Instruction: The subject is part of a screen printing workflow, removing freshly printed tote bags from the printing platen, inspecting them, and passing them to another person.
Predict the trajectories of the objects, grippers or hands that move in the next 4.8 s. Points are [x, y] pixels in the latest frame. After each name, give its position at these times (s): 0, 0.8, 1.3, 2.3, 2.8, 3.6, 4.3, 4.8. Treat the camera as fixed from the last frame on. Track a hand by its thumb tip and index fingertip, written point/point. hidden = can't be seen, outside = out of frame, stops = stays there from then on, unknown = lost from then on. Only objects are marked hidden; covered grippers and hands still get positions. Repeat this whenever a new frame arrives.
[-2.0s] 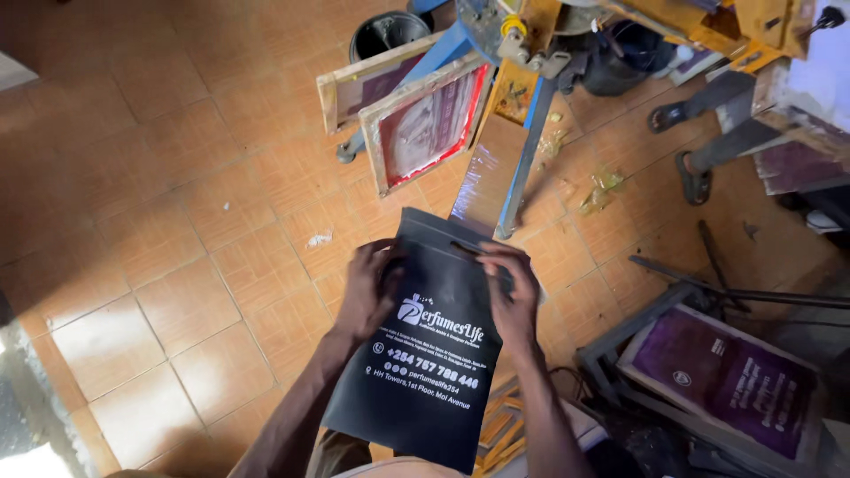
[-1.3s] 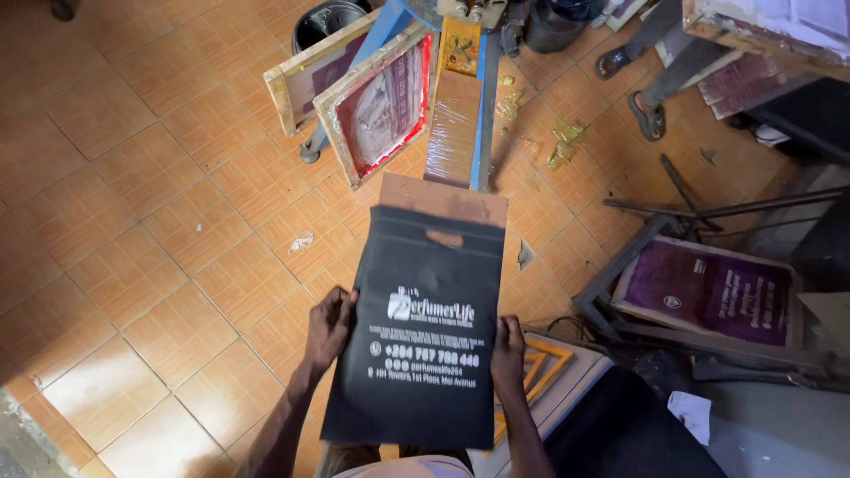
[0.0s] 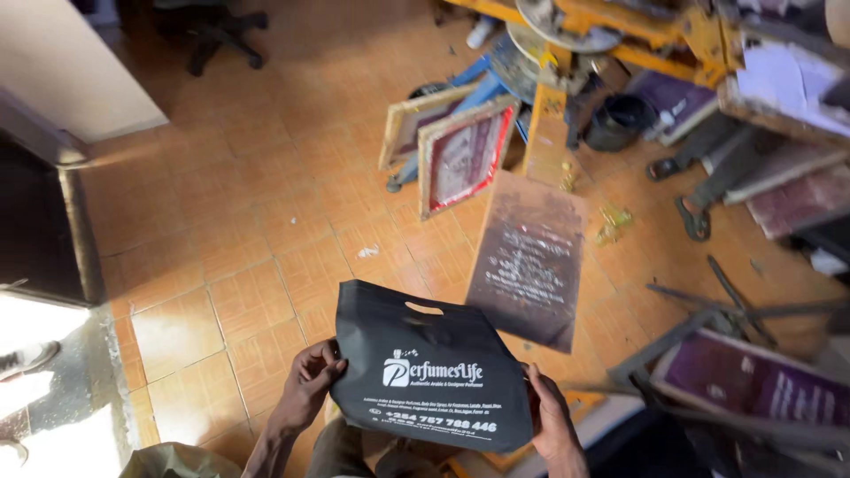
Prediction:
black printed tote bag: [428, 372] [88, 333] outside outside outside outside hidden hidden
left hand: [344, 361]/[324, 378] [37, 390]/outside outside outside outside outside/[6, 304] [252, 222]/[268, 223] [383, 230]/[393, 233]
right hand: [533, 367]/[508, 367] [207, 250]/[197, 252] [6, 242]/outside outside outside [47, 249]/[48, 259] [327, 212]/[320, 218] [442, 280]/[433, 280]

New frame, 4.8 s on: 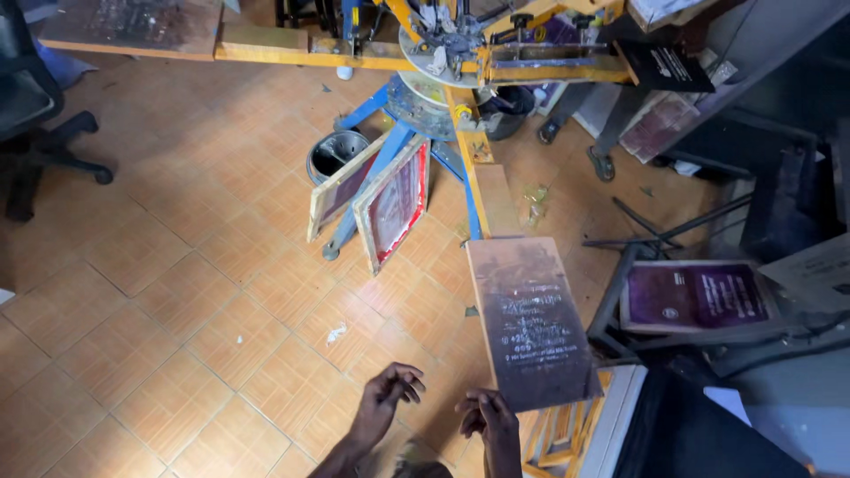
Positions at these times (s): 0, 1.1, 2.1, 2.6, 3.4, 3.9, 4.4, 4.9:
black printed tote bag: [663, 66] [663, 66] [663, 66] [663, 66] [600, 272] [588, 270] [579, 272] [570, 290]
left hand: [407, 379]/[419, 377] [471, 359]/[478, 353] [520, 377]/[528, 361] [509, 376]/[506, 374] [528, 268]/[526, 262] [520, 256]/[519, 250] [490, 298]/[496, 302] [487, 309]/[491, 319]
right hand: [483, 396]/[471, 397] [550, 351]/[536, 356] [632, 351]/[618, 356] [619, 325]/[604, 332] [521, 258]/[531, 262] [519, 256]/[516, 255] [517, 265]/[525, 282] [591, 282]/[588, 271]

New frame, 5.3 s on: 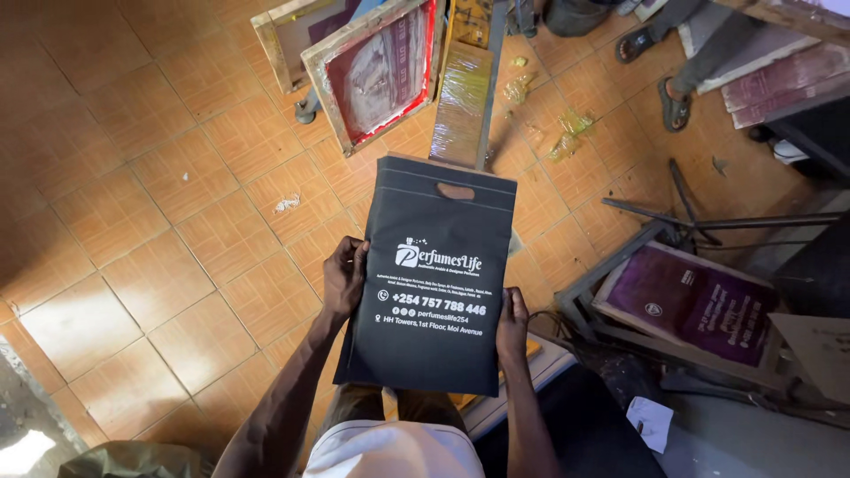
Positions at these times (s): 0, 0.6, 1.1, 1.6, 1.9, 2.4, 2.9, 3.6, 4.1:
black printed tote bag: [432, 279] [406, 414] outside [242, 457] outside outside outside outside outside
left hand: [365, 241]/[369, 253] [332, 369]/[338, 372] [324, 454]/[338, 472] outside outside outside outside outside outside
right hand: [507, 290]/[495, 303] [492, 401]/[491, 400] [505, 436]/[486, 430] [426, 386]/[394, 352] [233, 383]/[231, 352] outside outside outside outside

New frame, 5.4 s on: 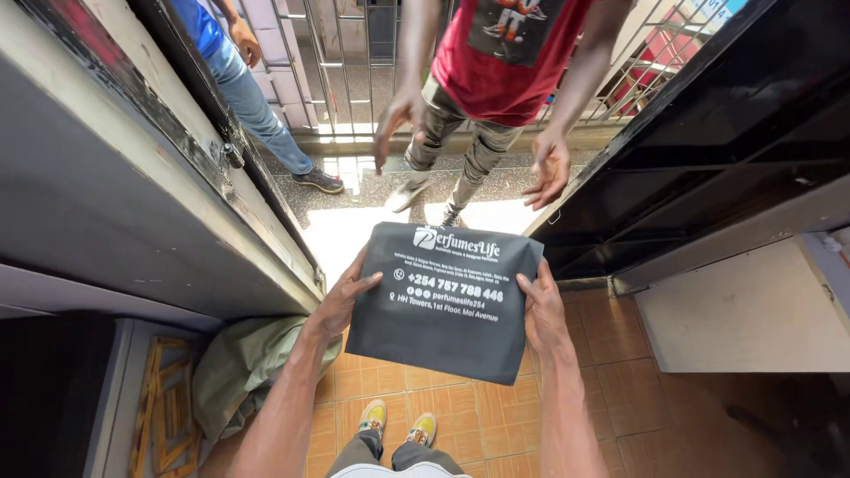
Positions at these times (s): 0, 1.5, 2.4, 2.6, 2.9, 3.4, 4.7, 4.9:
black printed tote bag: [444, 299] [519, 131] hidden hidden hidden hidden hidden hidden
left hand: [381, 273]/[379, 233] [465, 419]/[469, 428] outside outside outside outside outside outside
right hand: [517, 274]/[529, 244] outside outside outside outside outside outside outside

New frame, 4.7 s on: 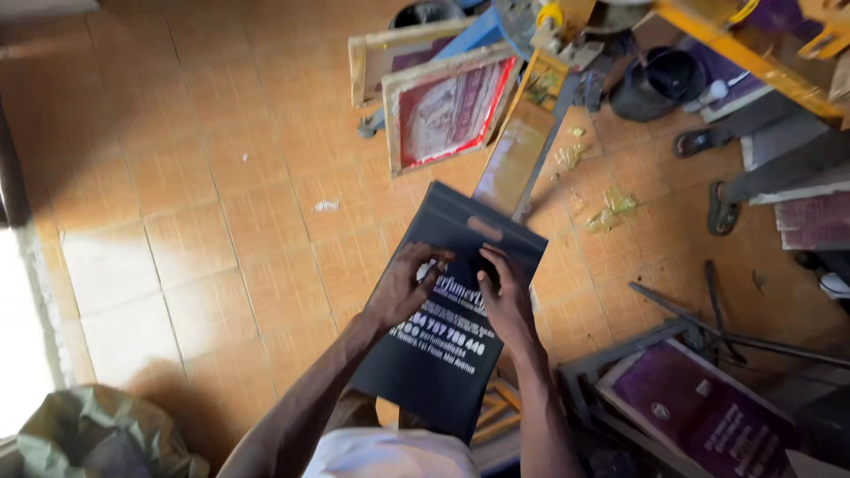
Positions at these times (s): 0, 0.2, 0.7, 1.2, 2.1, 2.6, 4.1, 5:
black printed tote bag: [449, 312] [464, 265] [470, 240] [470, 247] [485, 258] [474, 274] [444, 298] [426, 362]
left hand: [443, 263]/[452, 256] [465, 235]/[465, 228] [462, 223]/[473, 212] [465, 225]/[467, 213] [437, 226]/[443, 209] [401, 396]/[396, 424] [354, 316]/[329, 333] [354, 341]/[328, 352]
right hand: [484, 270]/[481, 248] [469, 245]/[484, 235] [476, 235]/[483, 240] [465, 224]/[471, 218] [463, 226]/[463, 239] [463, 228]/[476, 242] [473, 409]/[462, 407] [468, 446]/[456, 447]

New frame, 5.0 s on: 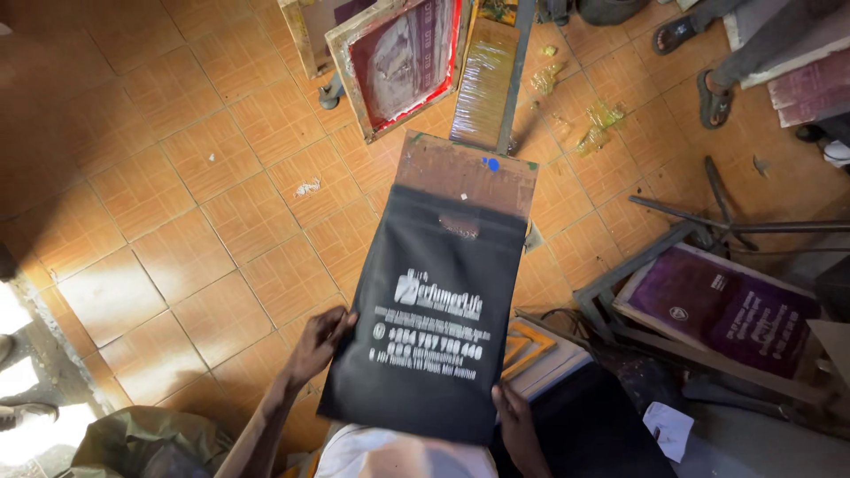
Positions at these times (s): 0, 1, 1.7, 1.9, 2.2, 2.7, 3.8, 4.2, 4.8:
black printed tote bag: [428, 319] outside outside outside outside outside outside hidden hidden
left hand: [355, 316]/[332, 332] outside outside outside outside outside outside [78, 376]/[111, 368] [316, 277]/[334, 272]
right hand: [494, 390]/[483, 393] [395, 427]/[382, 417] outside outside outside outside outside [181, 363]/[184, 358] [371, 336]/[363, 333]

